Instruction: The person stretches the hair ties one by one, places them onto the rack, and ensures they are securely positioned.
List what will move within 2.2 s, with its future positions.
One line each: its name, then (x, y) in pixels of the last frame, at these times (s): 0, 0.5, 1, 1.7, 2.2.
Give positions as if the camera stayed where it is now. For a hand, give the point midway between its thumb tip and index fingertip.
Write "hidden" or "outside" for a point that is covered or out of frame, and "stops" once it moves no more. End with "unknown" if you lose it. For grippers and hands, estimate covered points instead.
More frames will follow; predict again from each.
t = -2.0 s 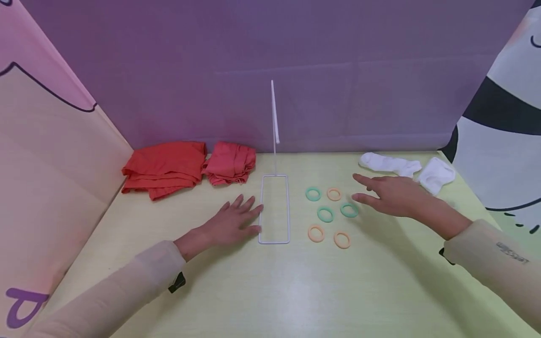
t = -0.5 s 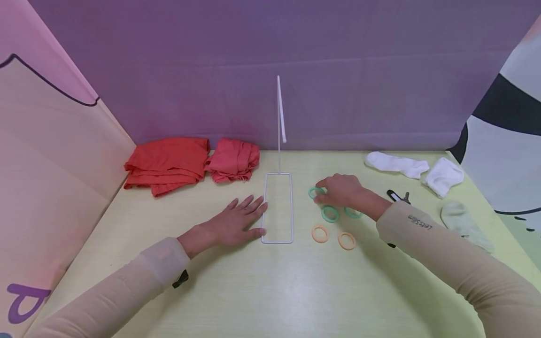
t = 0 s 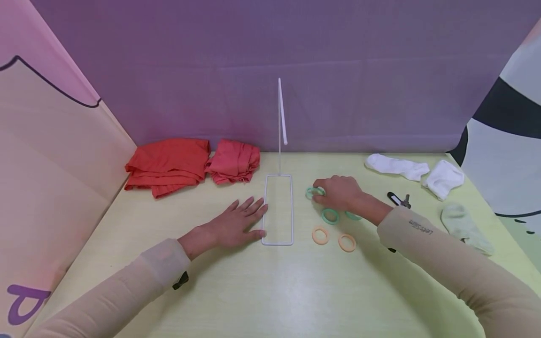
green hair tie: (315, 192) (313, 172) (302, 161) (284, 128) (284, 108)
right hand: (305, 192) (303, 174) (293, 161) (279, 129) (278, 109)

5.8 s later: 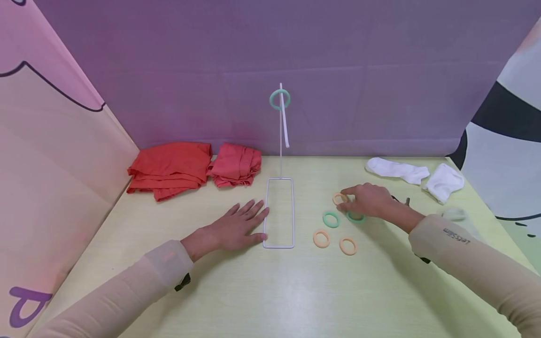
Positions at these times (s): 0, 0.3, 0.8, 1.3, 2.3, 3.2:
orange hair tie: (340, 199) (340, 197) (340, 196) (330, 184) (291, 148) (286, 115)
right hand: (330, 199) (329, 198) (329, 196) (321, 186) (285, 149) (282, 118)

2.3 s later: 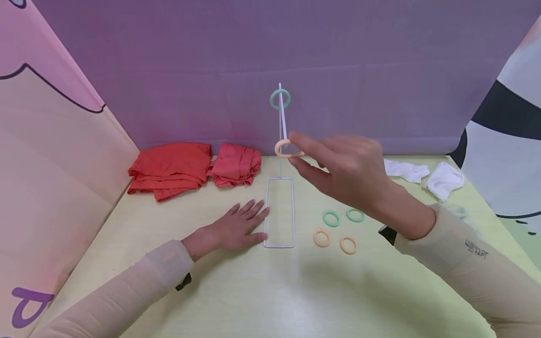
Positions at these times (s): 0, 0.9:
orange hair tie: (289, 148) (285, 115)
right hand: (284, 149) (281, 118)

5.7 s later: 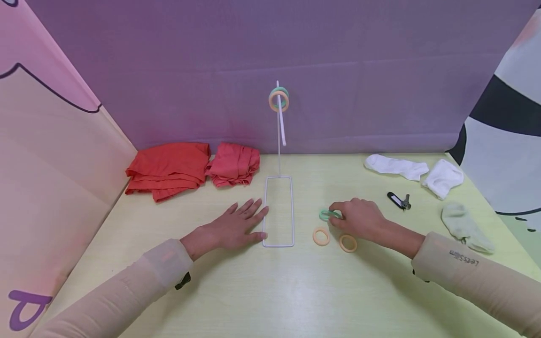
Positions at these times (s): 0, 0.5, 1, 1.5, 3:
green hair tie: (330, 214) (325, 172) (297, 155) (284, 133) (283, 104)
right hand: (322, 214) (317, 176) (292, 156) (283, 134) (279, 107)

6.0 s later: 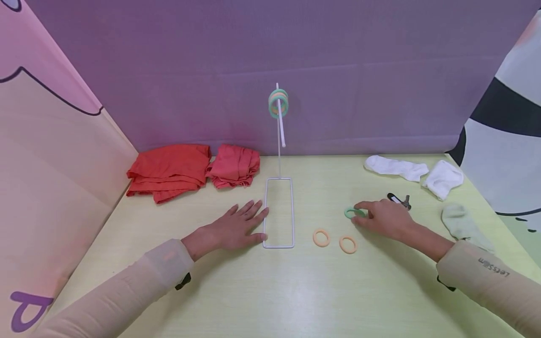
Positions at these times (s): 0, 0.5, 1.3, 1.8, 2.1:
green hair tie: (355, 212) (352, 204) (305, 158) (286, 135) (286, 120)
right hand: (345, 213) (341, 203) (296, 158) (281, 136) (280, 123)

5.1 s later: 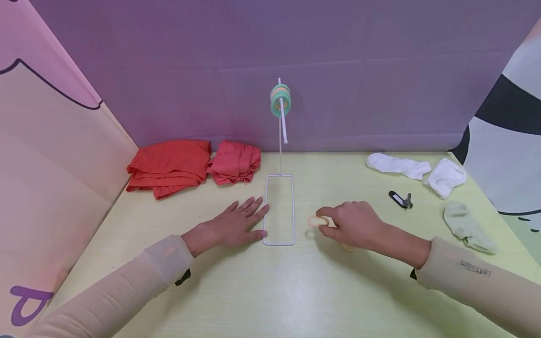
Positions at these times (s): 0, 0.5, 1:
orange hair tie: (318, 222) (306, 165) (286, 126)
right hand: (311, 220) (300, 166) (282, 128)

